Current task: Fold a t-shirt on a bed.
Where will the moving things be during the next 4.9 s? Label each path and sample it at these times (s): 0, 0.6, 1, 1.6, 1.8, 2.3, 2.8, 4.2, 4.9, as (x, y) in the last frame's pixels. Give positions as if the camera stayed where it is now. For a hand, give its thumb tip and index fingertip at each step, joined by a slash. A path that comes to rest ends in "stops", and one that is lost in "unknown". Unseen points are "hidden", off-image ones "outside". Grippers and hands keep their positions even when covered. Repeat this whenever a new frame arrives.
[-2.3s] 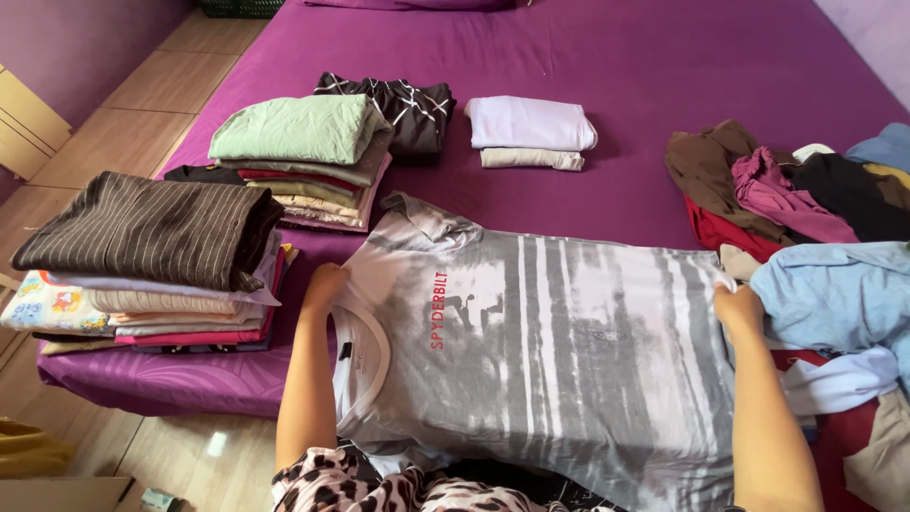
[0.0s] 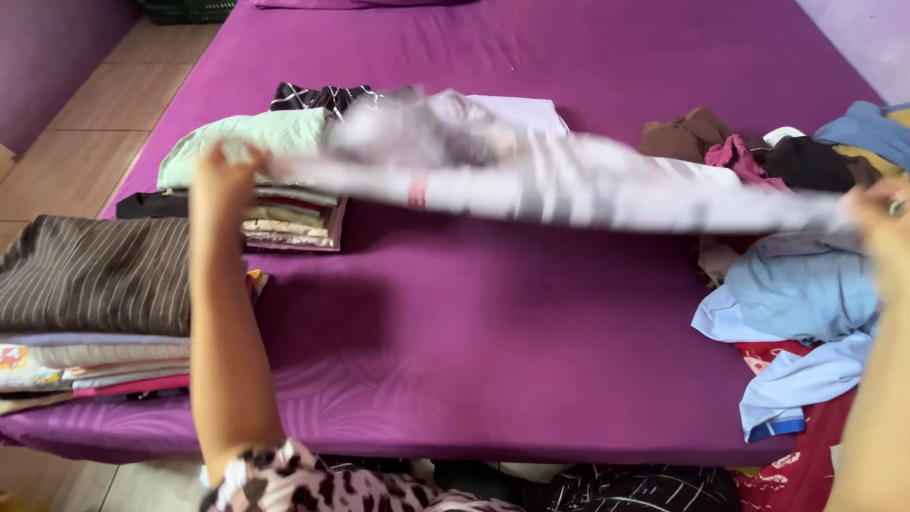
grey and white striped t-shirt: (540, 182) (524, 290) (518, 309) (522, 315) (524, 312) (523, 308) (512, 305) (496, 298) (507, 291)
left hand: (258, 151)/(253, 144) (295, 358)/(287, 359) (282, 384)/(281, 381) (343, 266)/(329, 270) (319, 260)/(305, 260) (351, 247)/(350, 251) (378, 221)/(377, 223) (450, 177)/(444, 175) (465, 216)/(460, 202)

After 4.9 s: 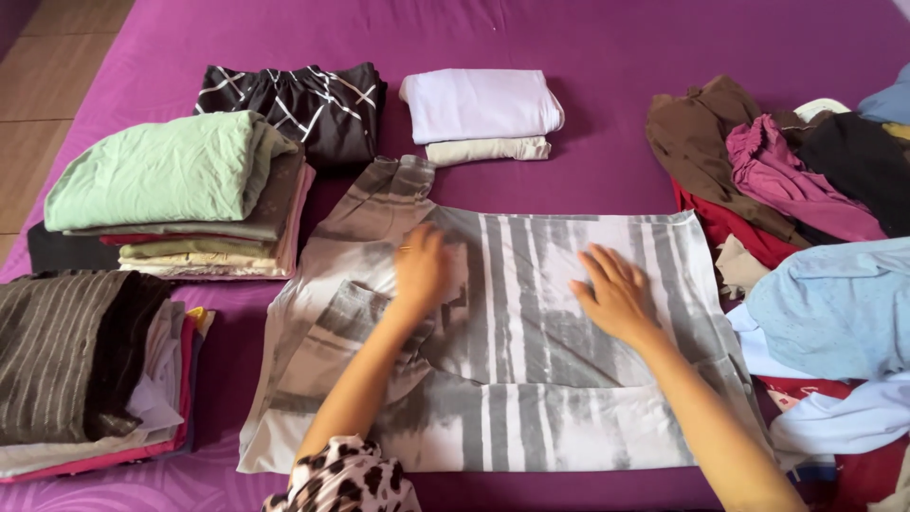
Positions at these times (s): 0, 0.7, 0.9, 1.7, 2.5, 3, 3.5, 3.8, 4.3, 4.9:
grey and white striped t-shirt: (498, 338) (496, 350) (498, 355) (505, 363) (520, 372) (521, 362) (522, 362) (521, 367) (520, 376) (523, 376)
left hand: (445, 251)/(438, 233) (313, 304)/(299, 303) (286, 344)/(261, 345) (269, 429)/(257, 446) (295, 326)/(280, 325) (310, 292)/(302, 290) (303, 294)/(300, 289) (328, 316)/(318, 326) (329, 333)/(326, 333) (321, 333)/(318, 334)
right hand: (576, 285)/(584, 254) (704, 267)/(735, 264) (703, 303)/(733, 290) (757, 410)/(785, 420) (644, 370)/(656, 355) (635, 350)/(640, 350) (639, 346)/(647, 346) (629, 344)/(635, 340) (439, 364)/(433, 335) (433, 345)/(447, 336)

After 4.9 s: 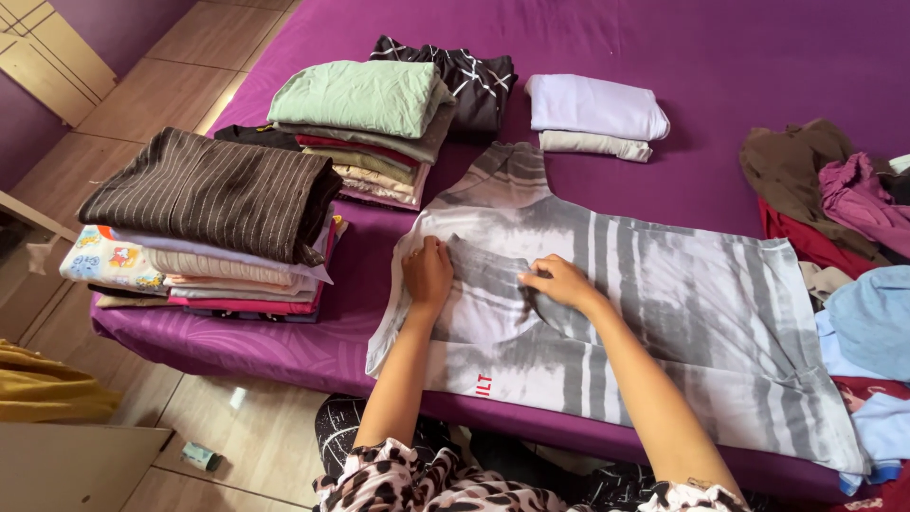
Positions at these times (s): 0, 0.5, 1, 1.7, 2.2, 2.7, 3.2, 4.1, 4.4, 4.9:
left hand: (437, 242)/(433, 243) (444, 240)/(438, 247) (438, 235)/(431, 233) (430, 238)/(427, 237) (436, 241)/(428, 246) (513, 290)/(510, 285) (577, 323)/(555, 320) (553, 364)/(537, 326) (429, 343)/(409, 327) (376, 330)/(354, 348)
right hand: (522, 276)/(532, 275) (520, 275)/(536, 272) (534, 267)/(539, 272) (538, 271)/(534, 256) (524, 261)/(539, 263) (654, 323)/(662, 331) (788, 351)/(799, 379) (816, 398)/(835, 421) stops

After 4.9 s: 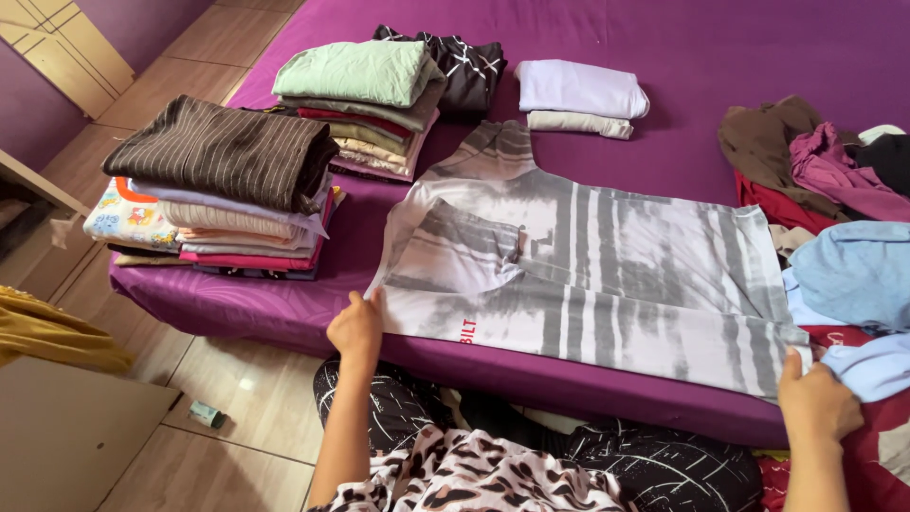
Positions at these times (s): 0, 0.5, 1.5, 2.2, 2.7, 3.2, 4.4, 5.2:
left hand: (377, 289)/(356, 306) (389, 275)/(377, 275) (417, 231)/(452, 255) (416, 241)/(416, 252) (416, 236)/(413, 249) (413, 235)/(419, 251) (408, 257)/(405, 249) (419, 235)/(415, 231)
right hand: (791, 352)/(812, 376) (710, 312)/(726, 310) (491, 235)/(508, 225) (485, 324)/(462, 315) (450, 324)/(462, 291) (418, 323)/(418, 303) (499, 283)/(505, 264) (510, 270)/(520, 270)

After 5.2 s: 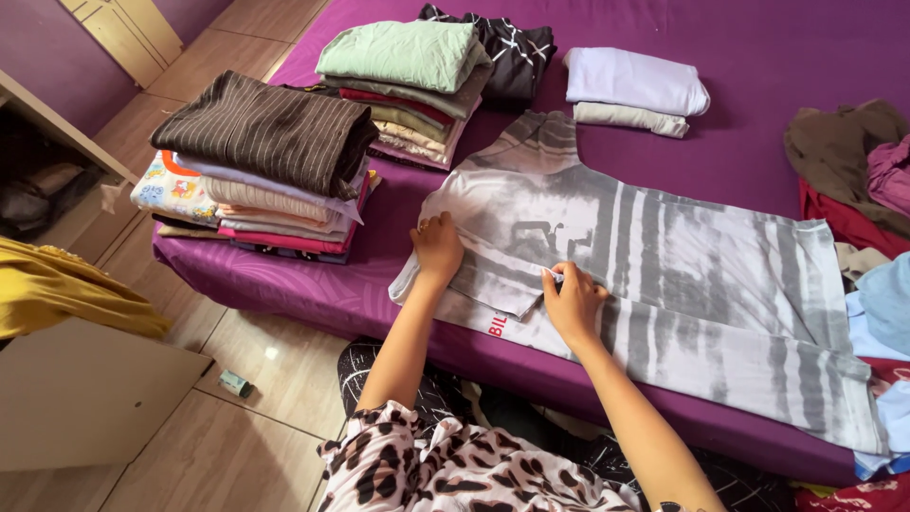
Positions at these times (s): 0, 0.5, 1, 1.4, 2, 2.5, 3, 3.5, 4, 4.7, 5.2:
grey and white striped t-shirt: (617, 282) (619, 284) (617, 283) (611, 279) (606, 275) (608, 274) (606, 279) (599, 290) stops
left hand: (450, 229)/(447, 224) (404, 264)/(393, 278) (425, 258)/(417, 260) (575, 285)/(565, 279) (566, 275)/(555, 264) (416, 269)/(390, 279) (401, 269)/(383, 282) (397, 249)/(377, 253) (432, 203)/(419, 201) (432, 192)/(420, 184) (436, 181)/(434, 177)
right hand: (543, 273)/(554, 274) (544, 275)/(552, 273) (700, 304)/(704, 300) (792, 326)/(794, 347) (819, 329)/(834, 345) (836, 387)/(859, 421) (842, 396)/(865, 411) (834, 372)/(850, 373) (785, 320)/(796, 313) stops

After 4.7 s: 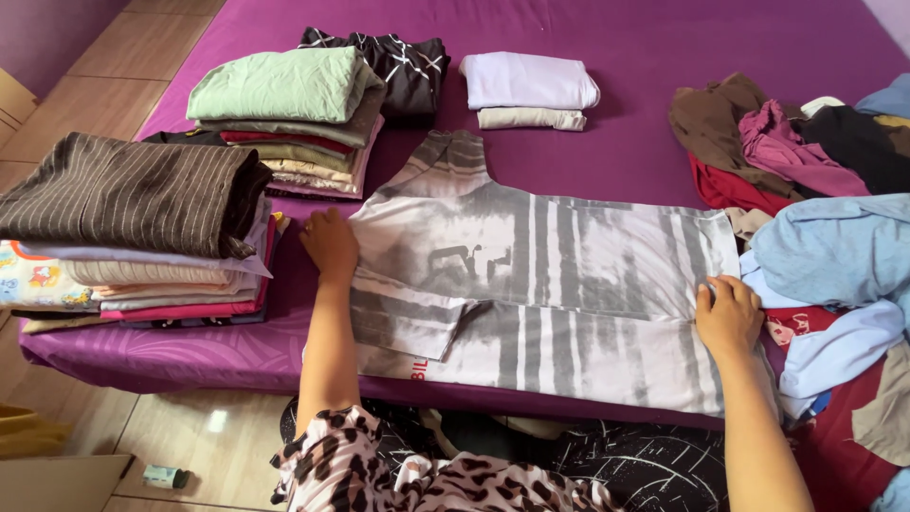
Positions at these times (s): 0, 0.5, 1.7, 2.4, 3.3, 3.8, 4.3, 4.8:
grey and white striped t-shirt: (535, 293) (534, 292) (535, 293) (530, 286) (521, 292) (518, 286) stops
left hand: (349, 222)/(335, 216) (352, 210)/(349, 206) (419, 219)/(416, 208) (421, 204)/(417, 192) (381, 176)/(381, 180) (378, 173)/(375, 176) (369, 160)/(365, 163) (486, 176)/(485, 164)
right hand: (702, 289)/(709, 281) (703, 288)/(710, 279) (704, 290)/(711, 280) (651, 235)/(650, 228) (682, 224)/(684, 222) (681, 209)/(698, 192) (686, 207)/(688, 207) (658, 204)/(661, 202)

